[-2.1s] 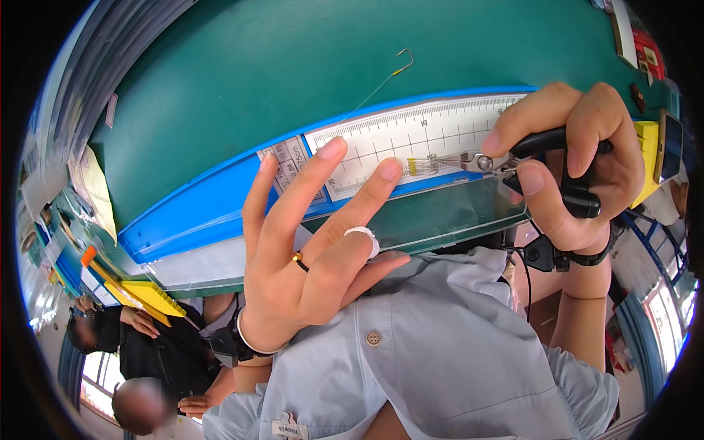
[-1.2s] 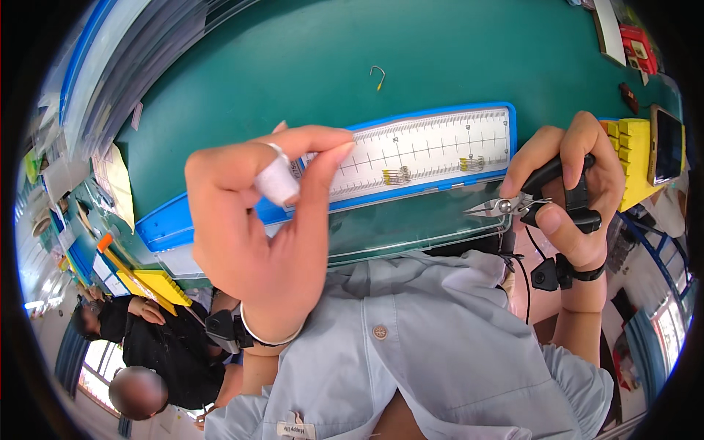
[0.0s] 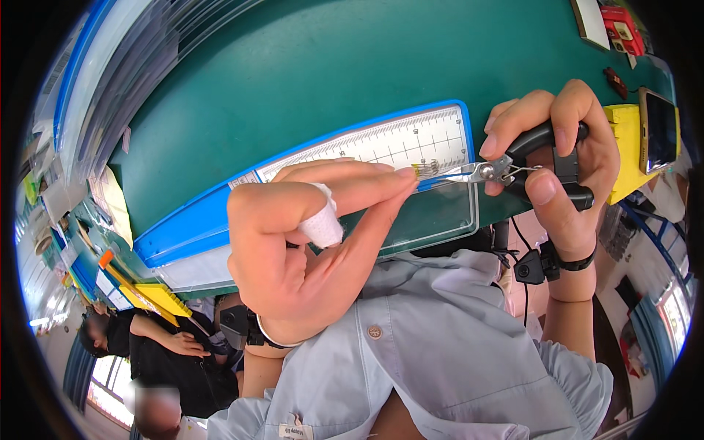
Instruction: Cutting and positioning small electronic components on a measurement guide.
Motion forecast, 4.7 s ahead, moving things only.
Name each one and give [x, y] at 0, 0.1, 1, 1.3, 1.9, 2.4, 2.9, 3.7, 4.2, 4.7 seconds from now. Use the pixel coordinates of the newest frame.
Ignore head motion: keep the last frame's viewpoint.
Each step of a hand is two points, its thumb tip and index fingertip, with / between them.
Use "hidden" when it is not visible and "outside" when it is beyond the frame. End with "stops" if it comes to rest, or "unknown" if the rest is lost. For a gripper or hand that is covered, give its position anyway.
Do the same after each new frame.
black-handled pliers: [519, 170] [520, 171] [510, 157] [508, 156] [498, 159] [518, 166] [653, 245] [647, 182] [643, 185] [649, 191]
fishing hook with yellow wrap on thin line: [429, 177] [430, 178] [436, 165] [436, 164] [427, 165] hidden hidden hidden hidden hidden
left hand: [400, 185]/[328, 208] [399, 187]/[329, 209] [401, 281]/[352, 241] [398, 278]/[354, 236] [394, 269]/[339, 257] [397, 263]/[340, 252] [348, 251]/[288, 240] [337, 243]/[293, 239] [343, 246]/[297, 232] [346, 246]/[302, 219]
right hand: [537, 176]/[559, 133] [536, 181]/[561, 136] [521, 158]/[562, 142] [534, 169]/[576, 156] [521, 172]/[567, 158] [517, 168]/[564, 145] [657, 247]/[669, 248] [652, 170]/[657, 171] [652, 171]/[659, 167] [652, 173]/[656, 171]

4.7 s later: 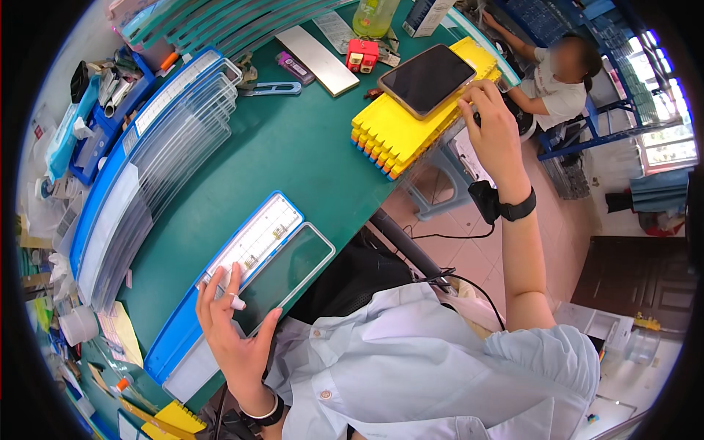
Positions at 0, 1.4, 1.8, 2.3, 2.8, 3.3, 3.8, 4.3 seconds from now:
black-handled pliers: [476, 117] [666, 216] [456, 235] [258, 241] [219, 281] [211, 294] [221, 288] [259, 240]
fishing hook with yellow wrap on thin line: hidden hidden hidden [235, 211] [208, 263] [201, 277] [211, 271] [242, 220]
left hand: [279, 308]/[240, 292] [454, 340]/[463, 275] [212, 391]/[215, 383] [155, 394]/[151, 394] [156, 387]/[150, 389] [152, 383]/[152, 390] [161, 384]/[157, 388] [167, 382]/[158, 383]

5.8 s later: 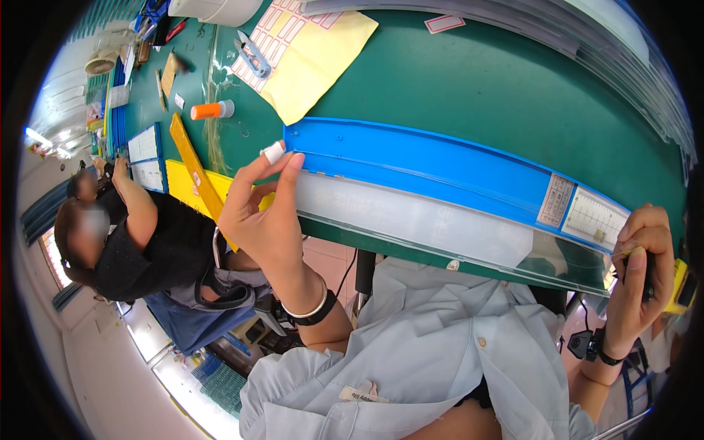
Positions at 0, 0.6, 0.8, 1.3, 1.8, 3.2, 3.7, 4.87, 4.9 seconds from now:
black-handled pliers: [627, 273] [637, 274] [636, 286] [615, 289] [599, 275] [603, 284] [606, 276] stops
fishing hook with yellow wrap on thin line: [628, 252] [617, 248] [614, 260] [587, 265] [568, 254] stops
left hand: [295, 160]/[276, 149] [346, 182]/[297, 157] [341, 174]/[326, 172] [298, 175]/[285, 170] [295, 164]/[281, 159] [288, 165]/[277, 156] [285, 158]/[273, 148] [279, 156]/[243, 170] [281, 156]/[246, 169]
right hand: [633, 250]/[628, 252] [618, 252]/[620, 255] [615, 262]/[617, 263] [591, 268]/[594, 268] [576, 258]/[576, 254] stops

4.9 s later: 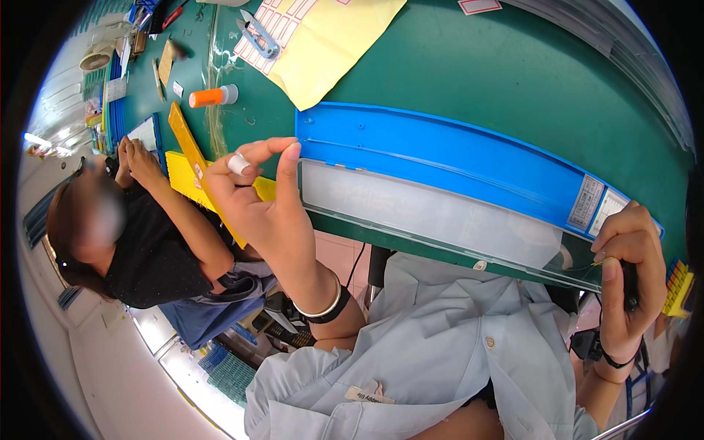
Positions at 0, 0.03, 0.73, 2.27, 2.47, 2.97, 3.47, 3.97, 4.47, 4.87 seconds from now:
black-handled pliers: [628, 283] [628, 283] [627, 284] [675, 231] [671, 205] [661, 259] [641, 258] [649, 234] [653, 231] [660, 251]
fishing hook with yellow wrap on thin line: [598, 262] [598, 262] [596, 263] hidden hidden hidden [630, 175] stops
left hand: [291, 146]/[251, 162] [293, 146]/[254, 160] [299, 148]/[261, 157] [641, 219]/[624, 219] [637, 212]/[621, 209] [618, 216]/[621, 204] [601, 223]/[608, 217] [612, 215]/[612, 205] [616, 208]/[617, 199] [623, 223]/[623, 217]
right hand: [606, 265]/[606, 261] [606, 265]/[606, 261] [603, 267]/[605, 261] [606, 180]/[619, 154] [664, 187]/[673, 157] [672, 256]/[673, 234] [629, 274]/[657, 266] [657, 239]/[656, 220] [650, 223]/[661, 230] [653, 231]/[662, 238]

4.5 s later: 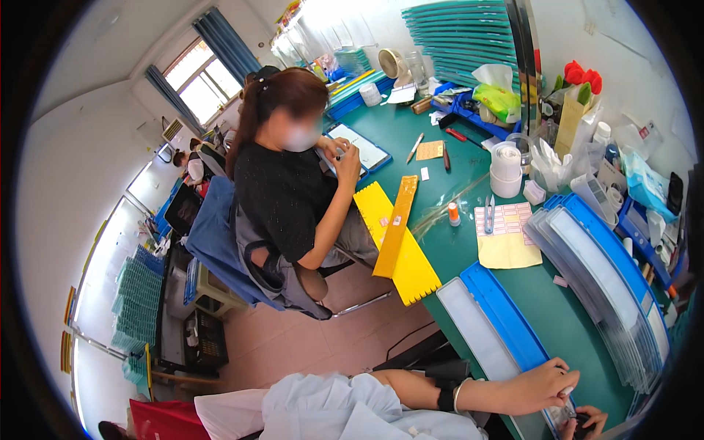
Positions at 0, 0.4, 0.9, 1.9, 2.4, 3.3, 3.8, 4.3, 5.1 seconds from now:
black-handled pliers: [577, 422] outside [574, 434] [568, 427] [568, 430] [568, 429] [577, 434] outside outside
fishing hook with yellow wrap on thin line: [576, 393] [576, 393] [576, 393] [576, 393] [576, 393] [576, 393] [576, 393] [577, 388] [555, 431]
left hand: [558, 402]/[562, 391] [559, 408]/[561, 401] [554, 403]/[553, 396] [508, 430]/[523, 407] [504, 433]/[526, 409] [507, 427]/[522, 404] [549, 397]/[568, 379] [566, 394]/[577, 384] [561, 418]/[576, 406]
right hand: [577, 417]/[584, 423] [577, 429]/[582, 436] [571, 429]/[586, 434] [557, 436]/[578, 435] [563, 435]/[578, 439] [560, 434]/[579, 436] [577, 438]/outside outside outside

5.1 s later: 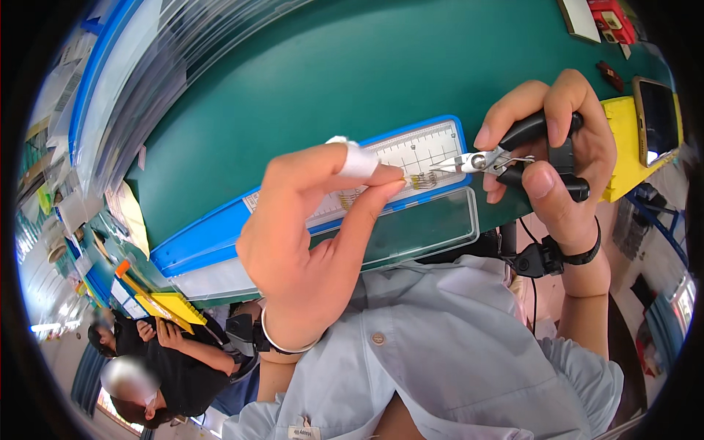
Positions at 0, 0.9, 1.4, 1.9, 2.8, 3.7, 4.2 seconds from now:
black-handled pliers: [506, 162] [498, 166] [499, 169] [493, 173] [568, 318] [489, 370] [497, 390]
left hand: [381, 179]/[351, 158] [403, 283]/[379, 239] [406, 284]/[374, 242] [408, 282]/[375, 242] [403, 354]/[392, 300] [407, 392]/[415, 352] [395, 424]/[393, 356]
right hand: [533, 167]/[554, 124] [504, 171]/[551, 152] [509, 160]/[552, 155] [501, 166]/[545, 161] [510, 328]/[544, 344] [437, 390]/[452, 367] [424, 397]/[408, 387]

